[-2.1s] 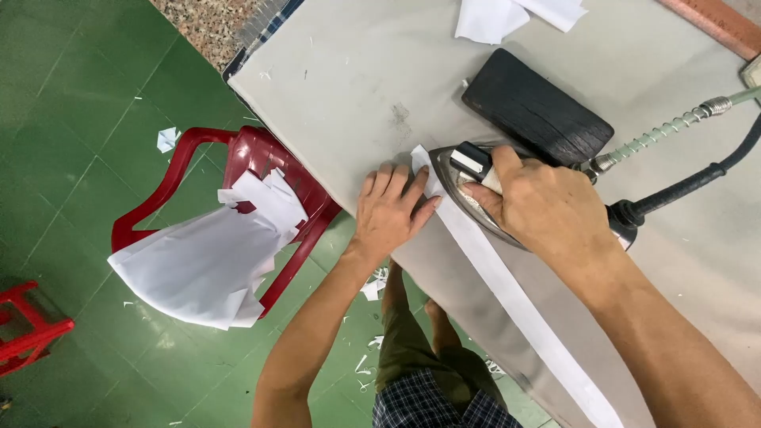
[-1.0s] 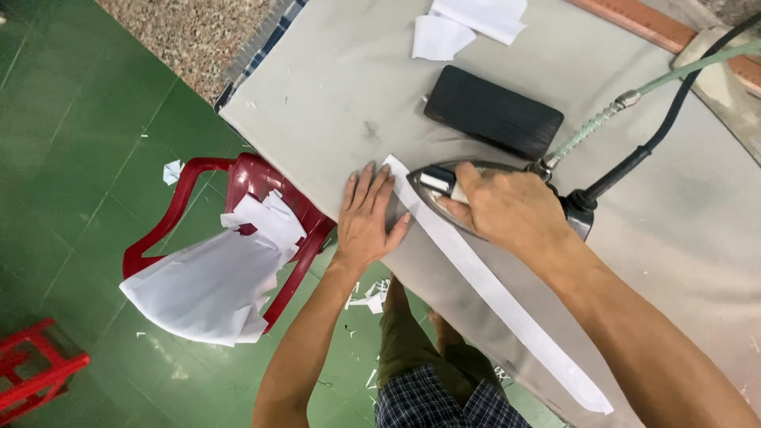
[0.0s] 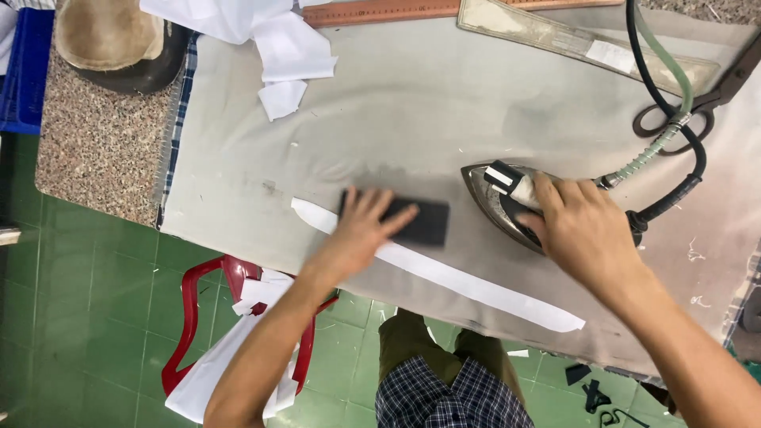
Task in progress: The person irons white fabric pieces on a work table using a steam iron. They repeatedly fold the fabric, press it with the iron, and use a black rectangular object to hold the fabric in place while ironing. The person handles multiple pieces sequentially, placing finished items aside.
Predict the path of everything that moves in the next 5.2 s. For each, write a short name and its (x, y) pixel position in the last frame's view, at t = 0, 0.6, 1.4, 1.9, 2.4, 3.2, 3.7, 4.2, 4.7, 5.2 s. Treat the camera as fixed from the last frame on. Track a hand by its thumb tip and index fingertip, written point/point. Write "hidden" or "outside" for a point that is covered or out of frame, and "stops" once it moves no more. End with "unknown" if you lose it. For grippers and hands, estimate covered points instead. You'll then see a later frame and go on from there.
steam iron: (542, 210) (483, 242) (503, 257) (484, 251) (460, 243) (611, 299) (616, 323) (616, 328) (648, 345) (703, 363)
black rectangular block: (395, 218) (298, 199) (295, 196) (295, 196) (295, 196) (449, 250) (454, 248) (453, 251) (506, 272) (557, 297)
left hand: (380, 235)/(416, 208) (300, 222)/(315, 188) (430, 288)/(424, 263) (429, 287)/(426, 263) (375, 263)/(370, 243) (461, 277)/(474, 236) (452, 277)/(473, 237) (455, 275)/(476, 239) (507, 294)/(532, 256) (543, 318)/(582, 287)
right hand: (520, 215)/(539, 174) (440, 243)/(453, 212) (464, 275)/(481, 246) (445, 265)/(462, 237) (419, 268)/(434, 245) (557, 316)/(570, 287) (558, 332)/(579, 312) (562, 338)/(582, 311) (608, 366)/(626, 348) (678, 390)/(691, 373)

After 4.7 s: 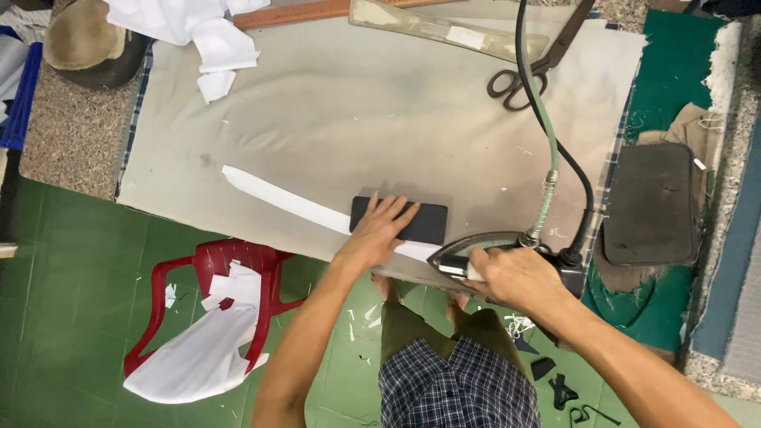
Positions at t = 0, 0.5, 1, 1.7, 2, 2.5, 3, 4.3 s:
steam iron: (503, 266) (559, 288) (559, 291) (561, 284) (497, 235) (454, 217) (438, 216) (531, 211)
black rectangular block: (398, 220) (442, 240) (383, 151) (383, 151) (383, 151) (383, 151) (383, 151) (374, 138)
left hand: (403, 241)/(420, 206) (438, 264)/(466, 232) (437, 249)/(433, 241) (444, 285)/(439, 265) (408, 262)/(400, 244) (413, 262)/(408, 241) (395, 256)/(382, 236) (384, 165)/(392, 133)
right hand: (473, 287)/(487, 272) (543, 313)/(550, 295) (538, 311)/(553, 297) (532, 294)/(557, 284) (455, 240)/(468, 208) (404, 229)/(420, 204) (390, 233)/(410, 216) (491, 203)/(518, 190)

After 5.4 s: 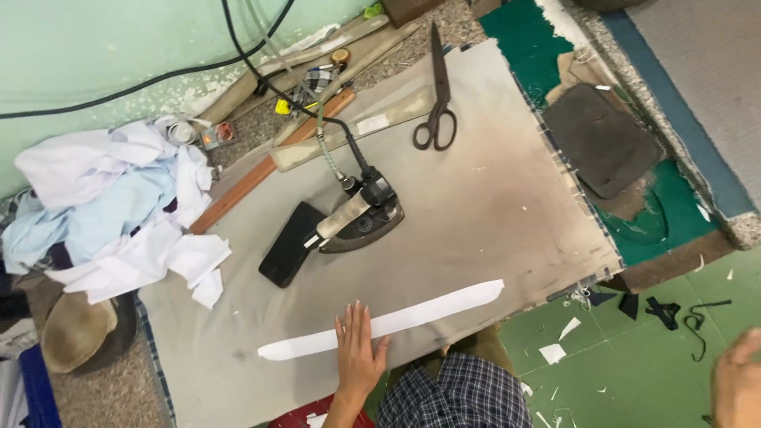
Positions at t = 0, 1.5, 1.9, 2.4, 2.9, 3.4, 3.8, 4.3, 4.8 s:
steam iron: (359, 218) (359, 218) (360, 216) (361, 213) (362, 210) (424, 246) (532, 204) (528, 188) (481, 175)
black rectangular block: (293, 244) (293, 244) (293, 244) (293, 244) (293, 244) (287, 247) (377, 248) (423, 175) (411, 132)
long white fabric strip: (383, 323) (322, 405) outside outside outside hidden hidden hidden hidden
large tailor's scissors: (440, 105) (440, 105) (440, 105) (440, 105) (440, 105) (440, 105) (440, 105) (440, 105) (428, 72)
left hand: (388, 338)/(367, 310) outside outside outside outside (324, 251)/(294, 241) (417, 275)/(388, 246) (452, 204)/(435, 174) (398, 135)/(405, 127)

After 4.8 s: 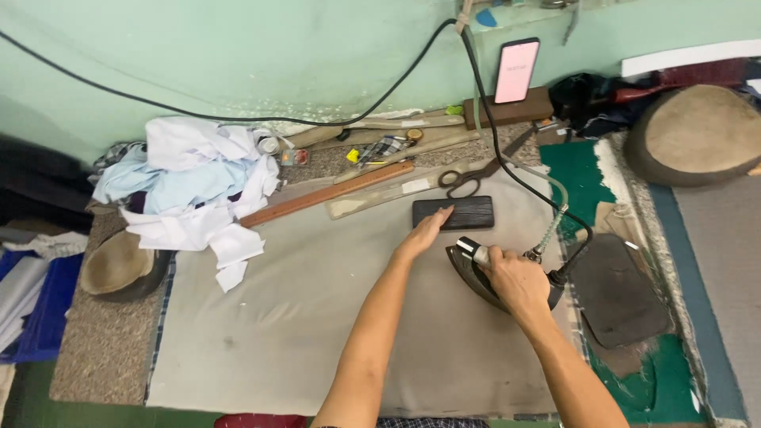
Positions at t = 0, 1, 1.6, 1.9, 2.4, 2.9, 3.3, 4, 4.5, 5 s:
steam iron: (499, 273) (474, 238) stops
black rectangular block: (453, 213) (452, 193) stops
rectangular white fabric piece: hidden (186, 233) (186, 233) (186, 233) (186, 233) (186, 233) (215, 243) (305, 310) (344, 342) (381, 348)
white fabric scraps: (235, 253) (235, 253) (217, 248) (262, 255) (254, 274) (94, 135) (94, 135) hidden hidden hidden
left hand: (441, 212)/(449, 206) (218, 285)/(208, 277) (212, 291)/(199, 283) (217, 291)/(203, 283) (217, 291)/(200, 282) (215, 291)/(197, 283) (216, 290)/(200, 282) (321, 346)/(321, 315) (296, 335)/(300, 324) (374, 360)/(361, 341)
right hand: (487, 273)/(501, 262) (289, 261)/(282, 248) (243, 252)/(246, 241) (288, 262)/(302, 247) (268, 291)/(274, 289) (201, 231)/(190, 227) (247, 257)/(252, 260) (351, 330)/(338, 329) (384, 361)/(386, 347) (418, 361)/(412, 331)

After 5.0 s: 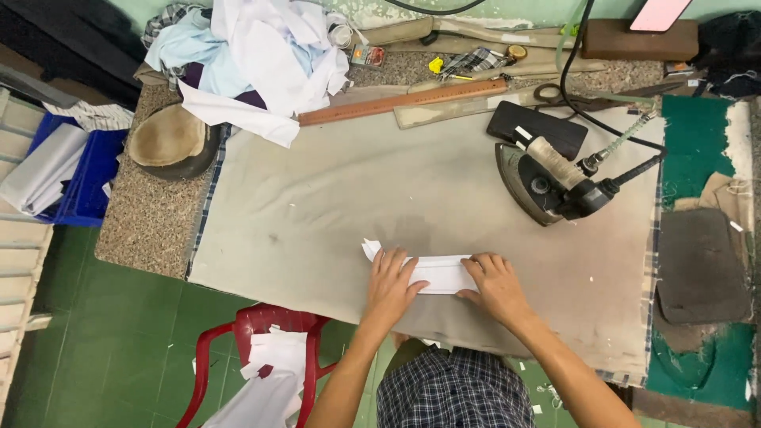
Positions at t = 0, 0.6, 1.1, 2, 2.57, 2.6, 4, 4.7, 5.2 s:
steam iron: (549, 181) (549, 181) (549, 181) (553, 184) (492, 268) (485, 270) (460, 276) (540, 263) (545, 250)
rectangular white fabric piece: (428, 273) (418, 342) (408, 300) (403, 291) (401, 297) (401, 297) (401, 297) (401, 297) (394, 292)
left hand: (423, 282)/(414, 261) (355, 338)/(352, 334) (379, 262)/(375, 253) (450, 333)/(429, 305) (404, 288)/(389, 265) (401, 287)/(387, 264) (363, 269)/(345, 247) (371, 287)/(356, 258) (440, 330)/(441, 315)
right hand: (463, 294)/(464, 264) (449, 344)/(452, 339) (481, 271)/(496, 247) (560, 191)/(556, 149) (457, 279)/(468, 257) (450, 281)/(460, 260) (418, 276)/(439, 263) (508, 247)/(533, 240) (571, 285)/(564, 254)

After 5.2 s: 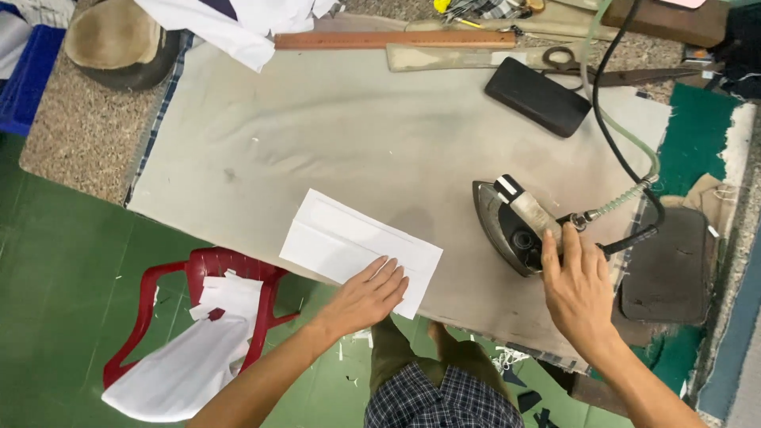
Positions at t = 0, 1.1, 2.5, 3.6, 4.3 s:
steam iron: (527, 228) (537, 232) (486, 258) (496, 267) (487, 259)
left hand: (403, 297)/(407, 281) (420, 271)/(430, 255) (428, 283)/(427, 266) (416, 277)/(414, 256) (414, 277)/(413, 258)
right hand: (547, 268)/(548, 234) (450, 275)/(449, 259) (458, 267)/(469, 243) (469, 276)/(478, 253) (461, 270)/(467, 248)

